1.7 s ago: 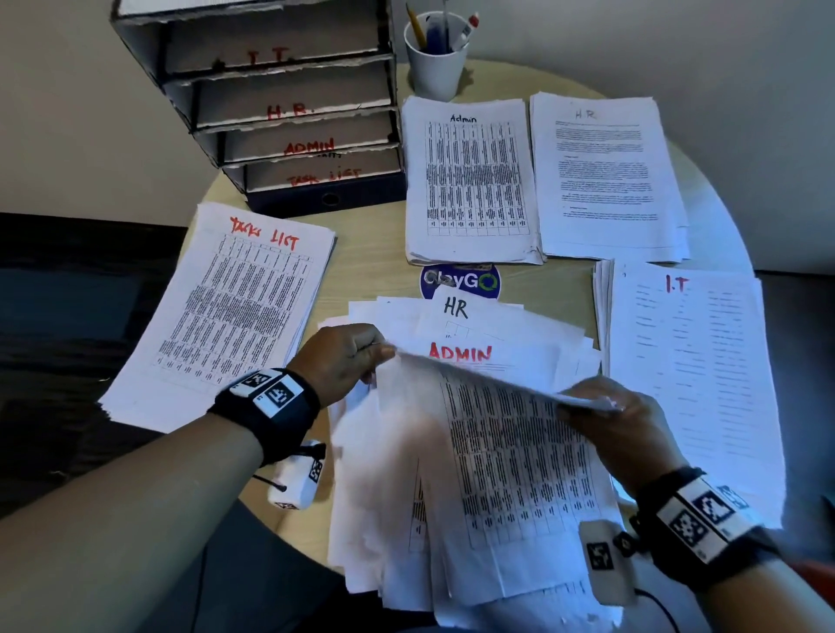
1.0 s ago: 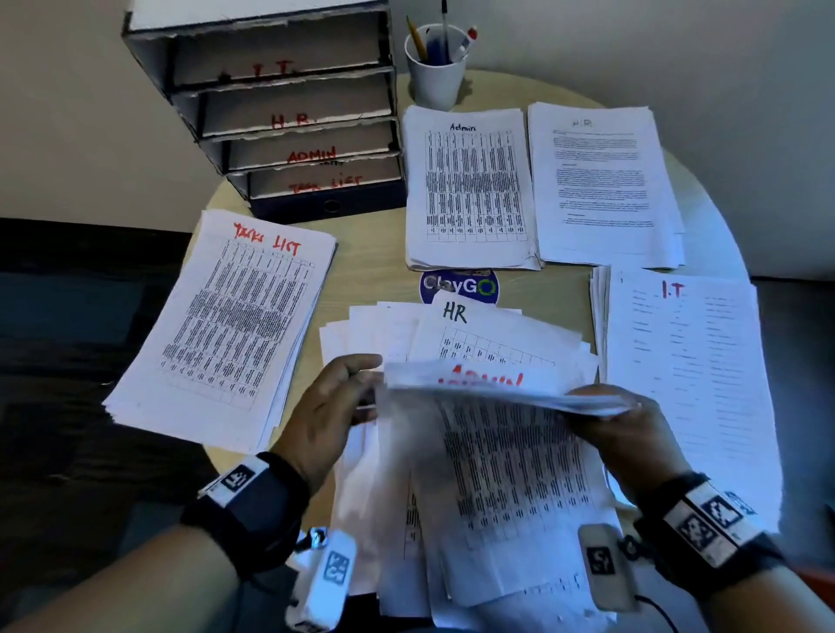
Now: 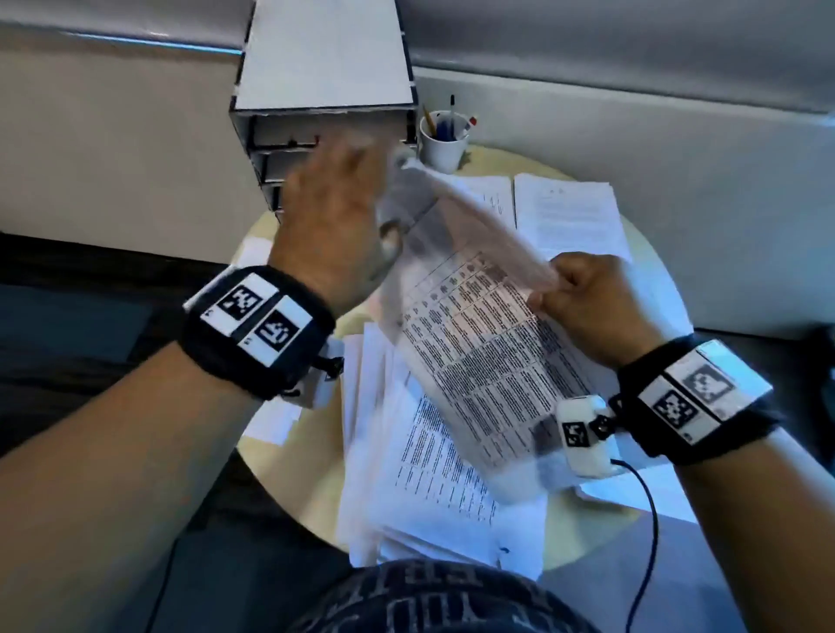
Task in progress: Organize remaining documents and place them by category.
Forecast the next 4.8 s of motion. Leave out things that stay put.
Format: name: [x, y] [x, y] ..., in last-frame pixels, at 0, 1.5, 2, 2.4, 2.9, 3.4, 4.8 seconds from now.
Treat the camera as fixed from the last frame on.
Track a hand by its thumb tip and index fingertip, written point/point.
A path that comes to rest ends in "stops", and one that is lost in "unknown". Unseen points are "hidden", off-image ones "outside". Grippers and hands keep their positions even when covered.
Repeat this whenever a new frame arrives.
bunch of printed sheets labeled Admin: [480, 346] [458, 328] [451, 321] [459, 378] [449, 388] [426, 367] [496, 315]
left hand: [394, 219]/[400, 172] [408, 316]/[409, 323] [397, 326]/[406, 320] [348, 337]/[357, 307] [342, 379]/[350, 364] [358, 352]/[363, 337] [419, 339]/[420, 337]
right hand: [529, 294]/[540, 306] [508, 369]/[508, 362] [545, 358]/[544, 337] [575, 373]/[574, 346] [553, 416]/[547, 403] [476, 344]/[464, 346] [615, 320]/[671, 273]

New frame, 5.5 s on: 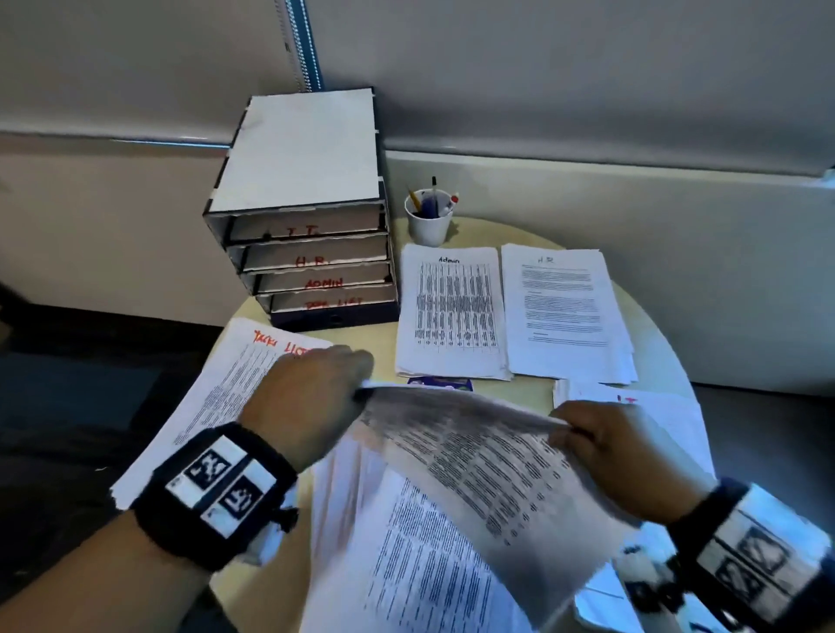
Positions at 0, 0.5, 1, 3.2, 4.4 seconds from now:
bunch of printed sheets labeled Admin: [489, 470] [489, 312] [457, 304] stops
bunch of printed sheets labeled HR: [424, 561] [424, 561] [424, 561] hidden [485, 574]
left hand: [358, 387]/[357, 387] [360, 555]/[355, 562] [348, 558]/[376, 518] unknown
right hand: [553, 436]/[567, 447] [534, 339]/[538, 354] [495, 318]/[519, 313] unknown

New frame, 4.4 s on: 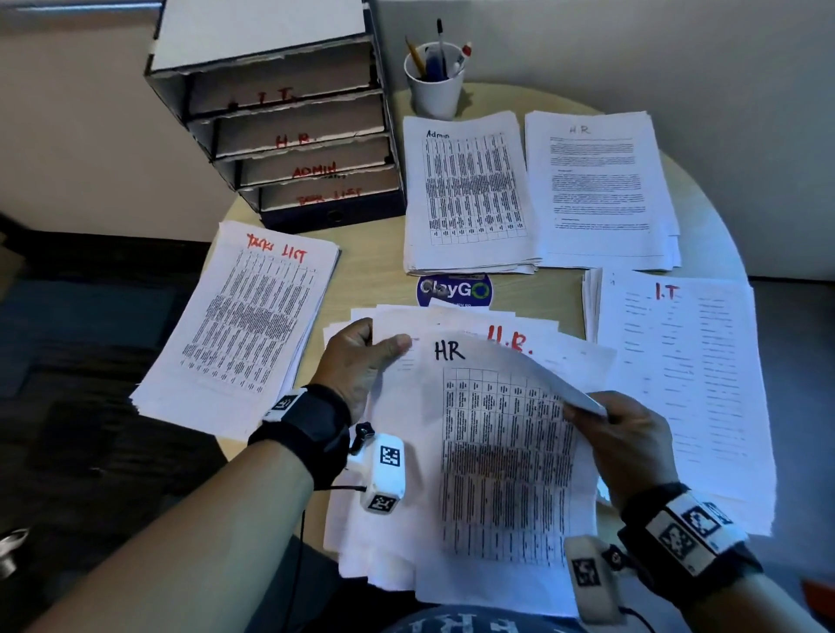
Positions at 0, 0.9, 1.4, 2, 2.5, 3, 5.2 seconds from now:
bunch of printed sheets labeled HR: [506, 463] hidden hidden hidden [484, 492] [483, 489] [483, 479]

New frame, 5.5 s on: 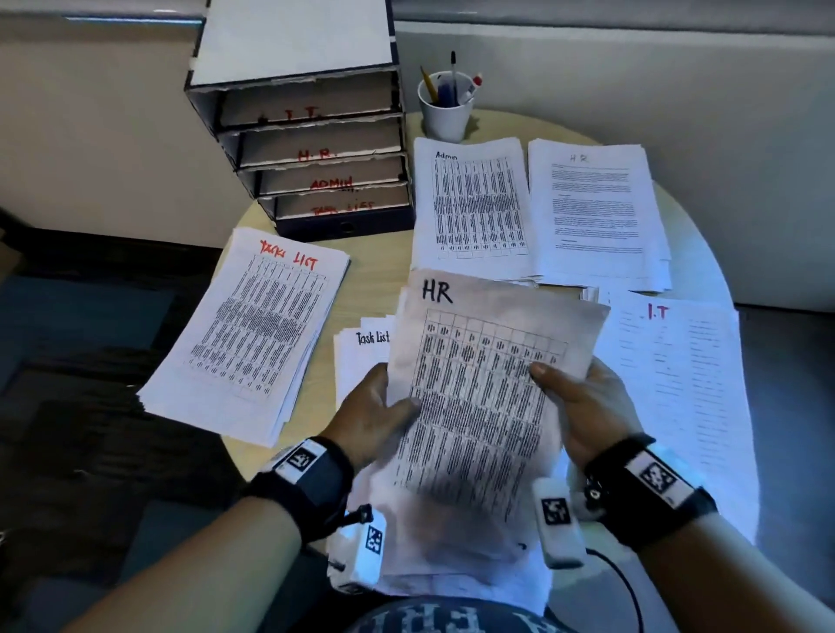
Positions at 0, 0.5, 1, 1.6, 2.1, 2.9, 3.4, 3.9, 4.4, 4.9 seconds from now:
bunch of printed sheets labeled HR: [476, 411] [468, 389] [432, 243] [427, 338] [440, 325] [575, 378] [591, 269] [599, 214] stops
bunch of printed sheets labeled Task List: [365, 355] [365, 355] [365, 355] [365, 355] [365, 355] [365, 355] [365, 355] [365, 355] [428, 420] [440, 436]
left hand: [421, 397]/[416, 384] [471, 334]/[491, 320] [374, 318]/[365, 307] [379, 344]/[369, 310] [372, 345]/[382, 327] [470, 304]/[495, 278] unknown
right hand: [531, 372]/[540, 346] [495, 343]/[470, 286] [558, 309]/[567, 300] [507, 339]/[516, 319] [516, 320]/[521, 301] [654, 339]/[674, 358] unknown

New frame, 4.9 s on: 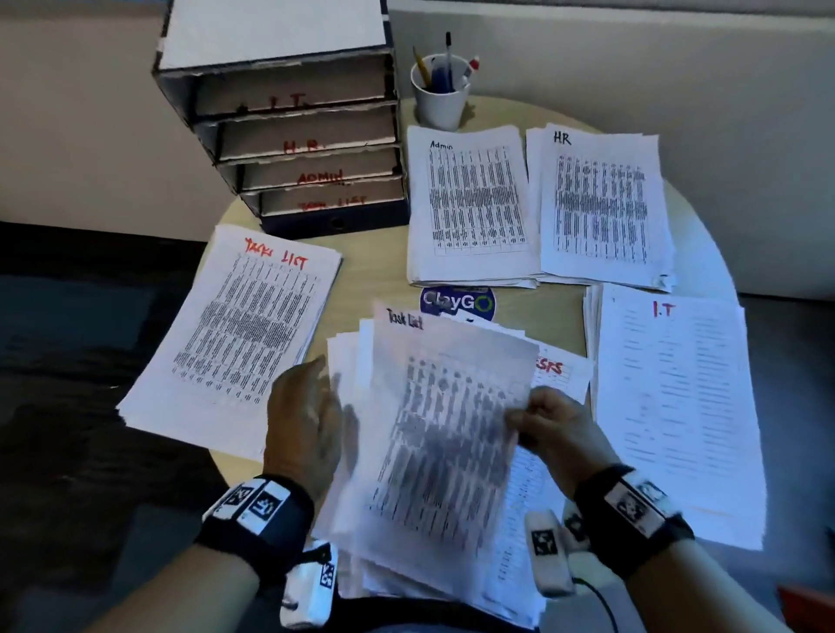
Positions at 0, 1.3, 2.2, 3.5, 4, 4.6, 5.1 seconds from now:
bunch of printed sheets labeled Task List: [444, 450] [519, 487] [542, 509] [557, 525] [519, 508] [514, 500] [495, 506]
left hand: [331, 390]/[324, 365] [399, 378]/[403, 368] [439, 369]/[447, 324] [453, 360]/[469, 348] [397, 328]/[396, 337] [405, 356]/[415, 359] [401, 373]/[406, 353]
right hand: [509, 420]/[516, 416] [552, 466]/[570, 468] [600, 477]/[644, 416] [625, 498]/[649, 423] [576, 509]/[569, 490] [552, 471]/[561, 459] [561, 490]/[559, 454]

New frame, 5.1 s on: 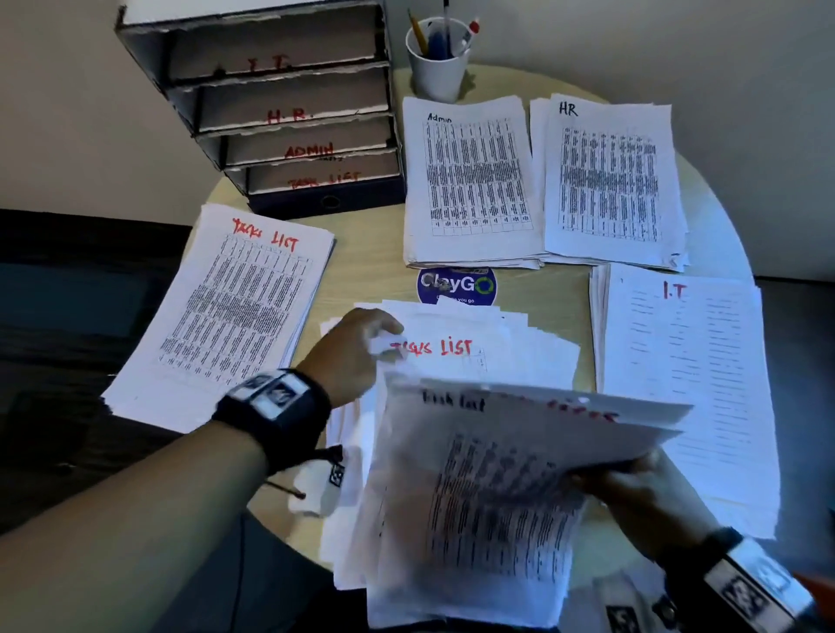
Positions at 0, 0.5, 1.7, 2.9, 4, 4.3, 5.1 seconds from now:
bunch of printed sheets labeled Task List: [496, 496] [508, 500] [520, 479] [503, 469] [457, 285] [499, 194] [448, 332]
left hand: [396, 358]/[402, 337] [372, 356]/[397, 342] [391, 328]/[367, 348] [393, 356]/[411, 356] [388, 317]/[355, 316] [368, 272]/[349, 223] [369, 324]/[356, 288]
right hand: [565, 479]/[563, 443] [540, 468]/[545, 442] [561, 426]/[572, 419] [564, 432]/[564, 425] [612, 318]/[627, 318] [572, 325]/[581, 304] [534, 346]/[538, 335]

